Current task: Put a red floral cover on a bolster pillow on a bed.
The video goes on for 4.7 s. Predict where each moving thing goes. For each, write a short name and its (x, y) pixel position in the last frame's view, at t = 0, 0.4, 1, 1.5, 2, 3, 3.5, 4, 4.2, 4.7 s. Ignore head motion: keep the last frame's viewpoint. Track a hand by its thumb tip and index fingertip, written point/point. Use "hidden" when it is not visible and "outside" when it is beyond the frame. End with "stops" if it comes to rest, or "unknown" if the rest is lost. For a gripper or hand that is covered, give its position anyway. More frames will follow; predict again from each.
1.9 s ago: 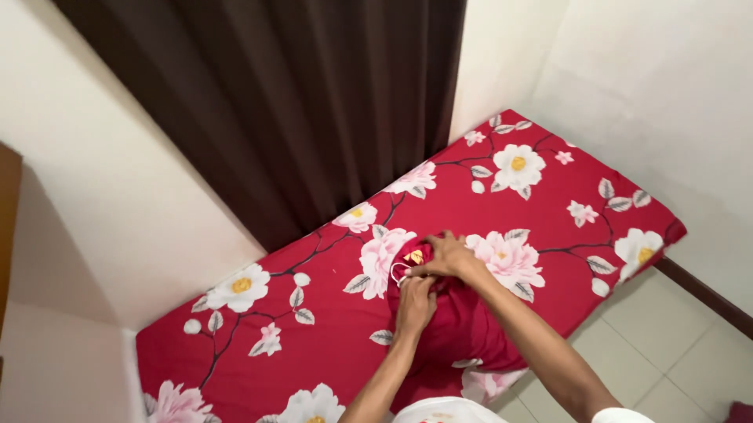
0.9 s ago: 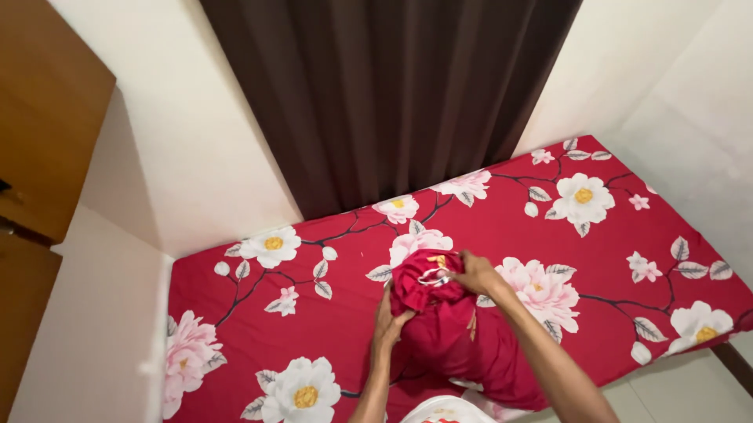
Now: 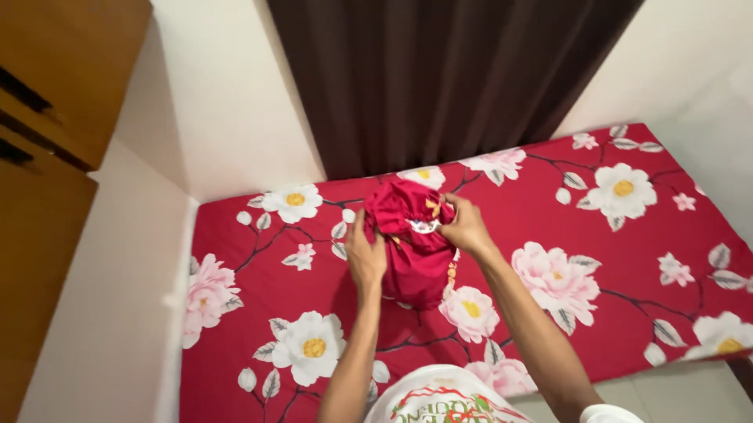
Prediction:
bolster pillow in red floral cover: (414, 247) (415, 241) (416, 229) (411, 231) (405, 232) (411, 228) (407, 233) (405, 232) (405, 233) (403, 240)
left hand: (380, 225)/(361, 207) (397, 236)/(370, 212) (393, 226)/(367, 211) (394, 223)/(367, 208) (395, 224)/(366, 208) (390, 223)/(365, 206) (394, 228)/(369, 207) (392, 236)/(368, 204) (394, 233)/(368, 205) (379, 224)/(367, 210)
right hand: (433, 224)/(436, 199) (440, 208)/(443, 183) (451, 176)/(448, 174) (445, 183)/(451, 177) (417, 205)/(414, 195) (422, 206)/(416, 197) (422, 196)/(413, 188) (412, 210)/(396, 203) (414, 203)/(405, 200) (414, 215)/(398, 204)

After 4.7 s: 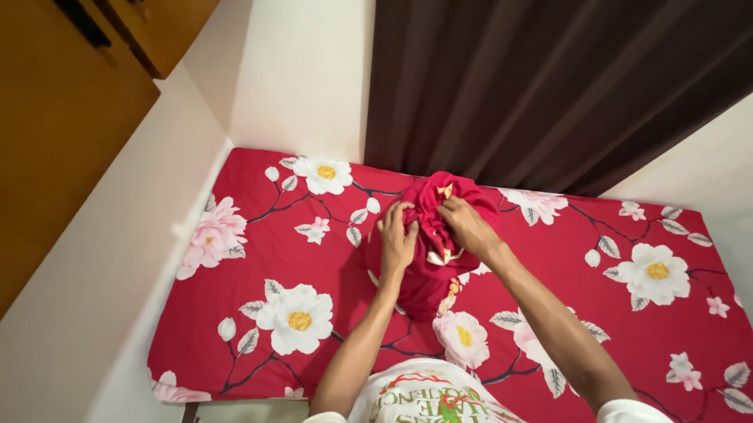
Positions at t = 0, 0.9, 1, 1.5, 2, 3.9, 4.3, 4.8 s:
bolster pillow in red floral cover: (433, 244) (422, 242) (426, 237) (496, 209) (518, 217) (580, 194) (576, 193) (567, 219)
left hand: (416, 221)/(409, 203) (376, 216)/(373, 206) (381, 219)/(376, 204) (405, 191)/(402, 196) (417, 226)/(411, 226) (511, 210)/(522, 208) (511, 199)/(520, 191) (493, 234)/(507, 236)
right hand: (452, 224)/(439, 208) (450, 218)/(434, 200) (454, 212)/(438, 197) (632, 108)/(628, 104) (691, 89)/(687, 92) unknown

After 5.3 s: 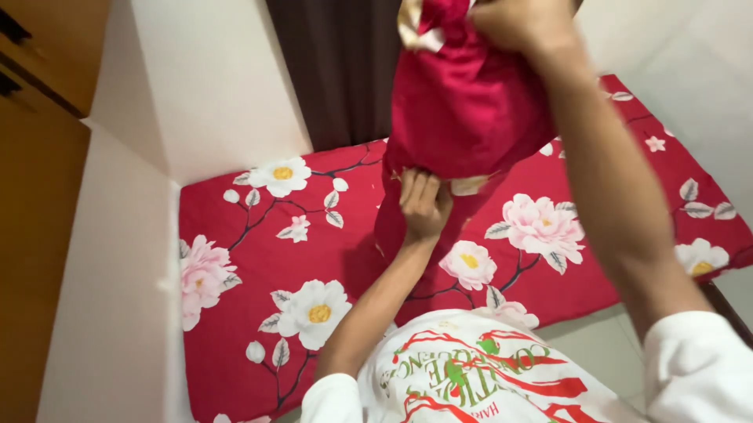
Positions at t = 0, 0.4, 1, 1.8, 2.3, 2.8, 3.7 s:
bolster pillow in red floral cover: (456, 139) (440, 188) (433, 189) (450, 136) (442, 124) (433, 144) (428, 198)
left hand: (443, 181)/(433, 176) (429, 220)/(430, 207) (416, 218)/(419, 208) (403, 160)/(407, 157) (399, 149)/(406, 136) (447, 199)/(414, 184) (419, 220)/(427, 210)

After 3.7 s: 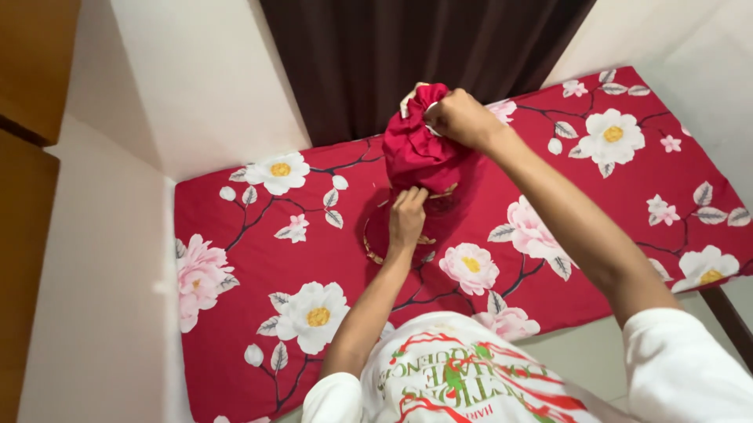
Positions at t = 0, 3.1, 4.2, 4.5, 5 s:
bolster pillow in red floral cover: (426, 179) (429, 124) (418, 169) (417, 176) (414, 177)
left hand: (416, 201)/(425, 191) (461, 187)/(434, 182) (405, 192)/(410, 187) (406, 193)/(410, 186) (394, 192)/(399, 183)

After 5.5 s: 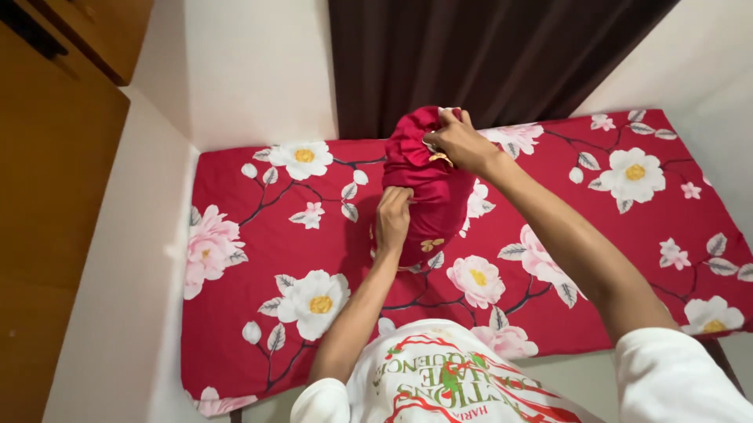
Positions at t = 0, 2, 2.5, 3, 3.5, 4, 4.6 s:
bolster pillow in red floral cover: (426, 194) (457, 87) (482, 94) (473, 161) (453, 198) (458, 195) (457, 204)
left hand: (405, 200)/(410, 191) (472, 110)/(460, 101) (475, 141)/(465, 134) (476, 151)/(447, 153) (445, 188)/(442, 193) (436, 187)/(428, 196) (436, 187)/(429, 192)

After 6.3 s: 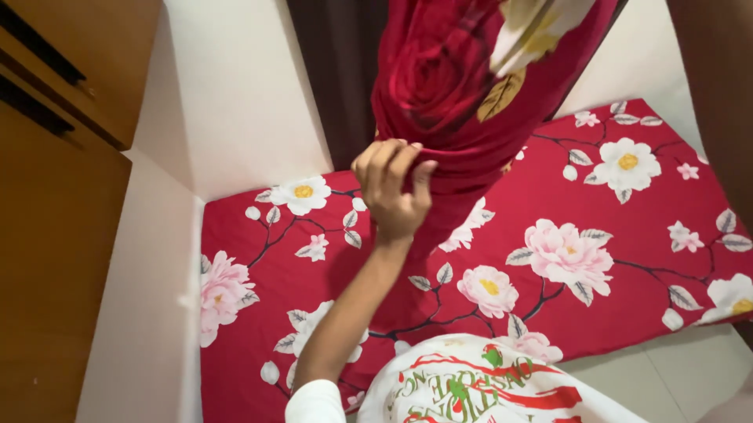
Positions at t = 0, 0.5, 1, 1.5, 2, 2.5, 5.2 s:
bolster pillow in red floral cover: (465, 118) (473, 117) (460, 146) (444, 204) (440, 199) (439, 198) (432, 148)
left hand: (438, 157)/(423, 145) (461, 153)/(463, 146) (467, 179)/(454, 166) (427, 220)/(430, 216) (425, 223)/(426, 217) (423, 224)/(424, 219) (448, 182)/(442, 184)

